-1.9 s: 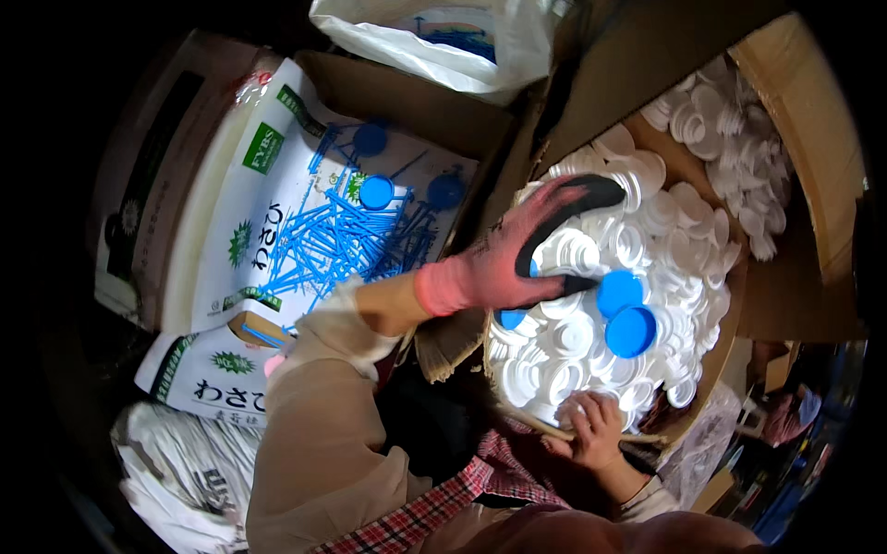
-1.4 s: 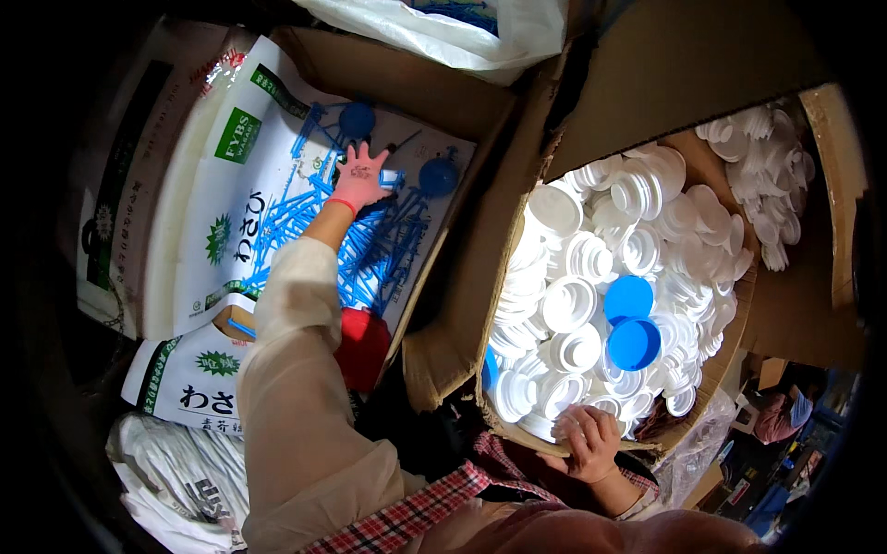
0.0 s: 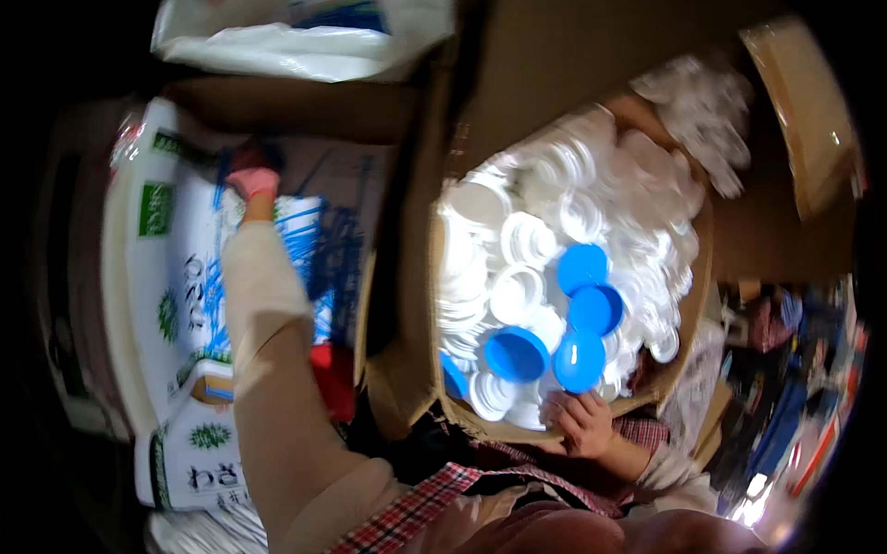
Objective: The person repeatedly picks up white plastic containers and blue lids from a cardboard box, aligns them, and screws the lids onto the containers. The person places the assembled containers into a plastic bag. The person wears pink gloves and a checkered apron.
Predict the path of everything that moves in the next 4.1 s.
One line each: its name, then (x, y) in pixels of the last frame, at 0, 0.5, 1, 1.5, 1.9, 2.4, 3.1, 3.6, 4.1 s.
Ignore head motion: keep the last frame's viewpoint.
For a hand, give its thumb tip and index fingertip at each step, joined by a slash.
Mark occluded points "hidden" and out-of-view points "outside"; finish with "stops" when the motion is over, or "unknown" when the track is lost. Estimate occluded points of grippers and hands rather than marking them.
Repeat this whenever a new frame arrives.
blue plastic lid: (259, 155) (276, 280) (651, 358) (649, 372) (668, 337) hidden hidden (671, 397) (671, 397)
blue plastic lid: (579, 360) (579, 360) (579, 360) (579, 360) (579, 360) (579, 360) (579, 360) (599, 357) (643, 342)
blue plastic lid: (596, 310) (596, 310) (596, 310) (596, 310) (596, 310) (628, 315) (691, 386) (703, 397) (703, 397)
brown wiping cloth: (640, 374) (639, 353) (637, 337) (655, 386) (625, 380) (658, 382) (640, 382) (633, 395) (635, 395)
left hand: (264, 163)/(252, 149) (286, 307)/(286, 225) (664, 325)/(669, 323) (660, 332)/(668, 350) (660, 330)/(666, 297) (601, 287)/(605, 256) (660, 336)/(655, 306) (591, 348)/(600, 325) (646, 303)/(659, 304)
right hand: (541, 441)/(552, 408) (641, 367)/(653, 357) (654, 345)/(664, 334) (643, 393)/(661, 391) (646, 368)/(647, 352) (666, 380)/(683, 362) (679, 357)/(687, 346) (648, 382)/(659, 355) (635, 398)/(645, 390)

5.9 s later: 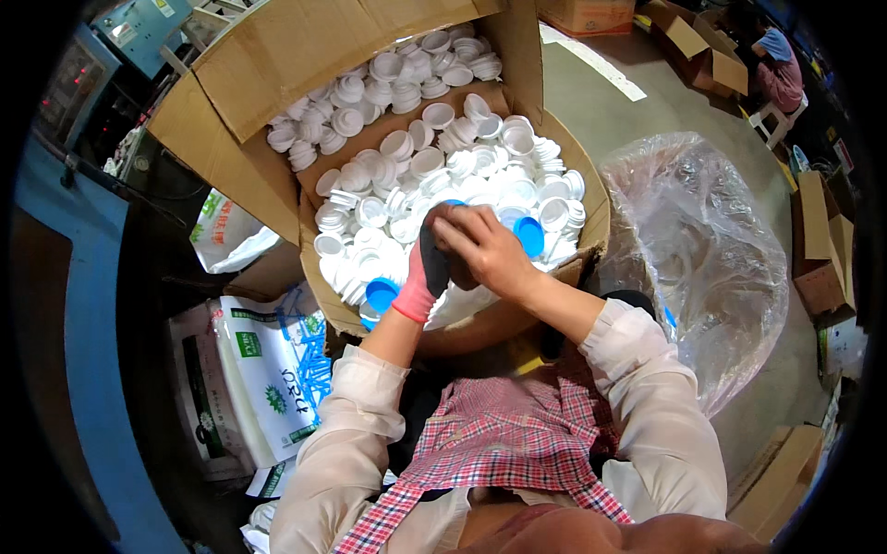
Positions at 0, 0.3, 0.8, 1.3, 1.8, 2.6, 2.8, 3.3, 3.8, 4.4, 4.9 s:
blue plastic lid: (383, 295) (383, 295) (386, 296) (416, 277) (428, 237) (395, 229) (383, 225) (415, 222) (420, 231) (404, 217) (386, 236)
blue plastic lid: (453, 206) (440, 220) (468, 239) (492, 255) stops
brown wiping cloth: (462, 263) (469, 262) (476, 251) (441, 257) (455, 257) (575, 219) stops
white plastic container: hidden hidden hidden hidden hidden hidden hidden hidden hidden (477, 219) (454, 234)
left hand: (448, 228)/(453, 213) (427, 210)/(440, 198) (394, 287)/(370, 264) (398, 256)/(392, 255) (415, 214)/(450, 212) (382, 205)/(438, 202) (388, 200)/(445, 196) (415, 200)/(468, 193) (454, 248)/(416, 198) (379, 204)/(420, 183) (448, 221)/(457, 197)
right hand: (466, 250)/(446, 222) (476, 246)/(462, 227) (478, 242)/(466, 220) (452, 268)/(433, 248) (456, 262)/(441, 239) (570, 196)/(567, 191) (569, 200)/(571, 196) (501, 241)/(504, 209) (519, 269)/(493, 258) (477, 257)/(469, 200) (467, 259)/(453, 212)

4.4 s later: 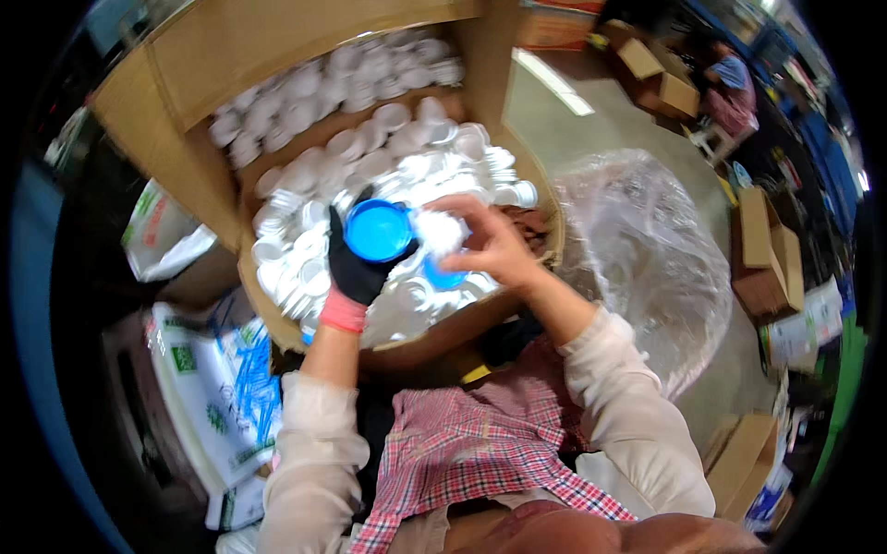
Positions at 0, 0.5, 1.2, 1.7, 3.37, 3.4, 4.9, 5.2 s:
blue plastic lid: (378, 230) (395, 245) (391, 236) (426, 257) (828, 137) (829, 142) (759, 81) (733, 64)
white plastic container: (439, 231) (413, 246) (415, 242) (435, 266) (830, 142) (831, 147) (764, 87) (738, 68)
left hand: (328, 211)/(372, 189) (405, 232)/(412, 206) (403, 246)/(405, 203) (426, 287)/(410, 252) (836, 140)/(816, 133) (837, 145)/(817, 139) (763, 81)/(756, 84) (737, 61)/(732, 65)
right hand: (439, 271)/(431, 210) (426, 273)/(414, 223) (422, 272)/(415, 225) (434, 293)/(437, 230) unknown

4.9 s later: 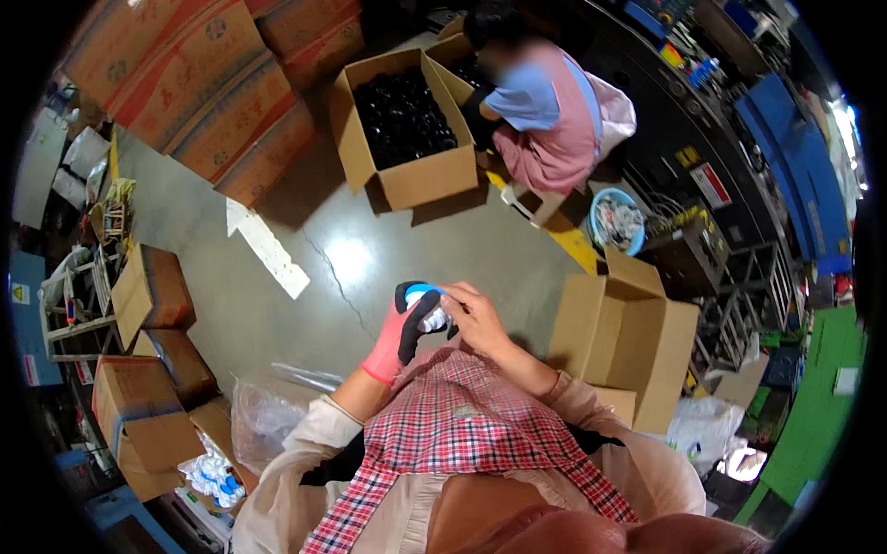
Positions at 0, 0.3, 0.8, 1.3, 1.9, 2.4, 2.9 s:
blue plastic lid: (421, 295) (405, 206) (409, 149) (421, 135) stops
white plastic container: (431, 313) (414, 217) (414, 154) (422, 138) stops
left hand: (429, 295)/(427, 288) (410, 197)/(409, 202) (414, 145)/(410, 148) (425, 137)/(413, 133) (416, 134)/(415, 135) (417, 139)/(414, 140) (422, 141)/(413, 139)
right hand: (445, 300)/(439, 290) (421, 202)/(415, 203) (419, 144)/(414, 147) (431, 130)/(425, 133) (427, 135)/(422, 134) stops

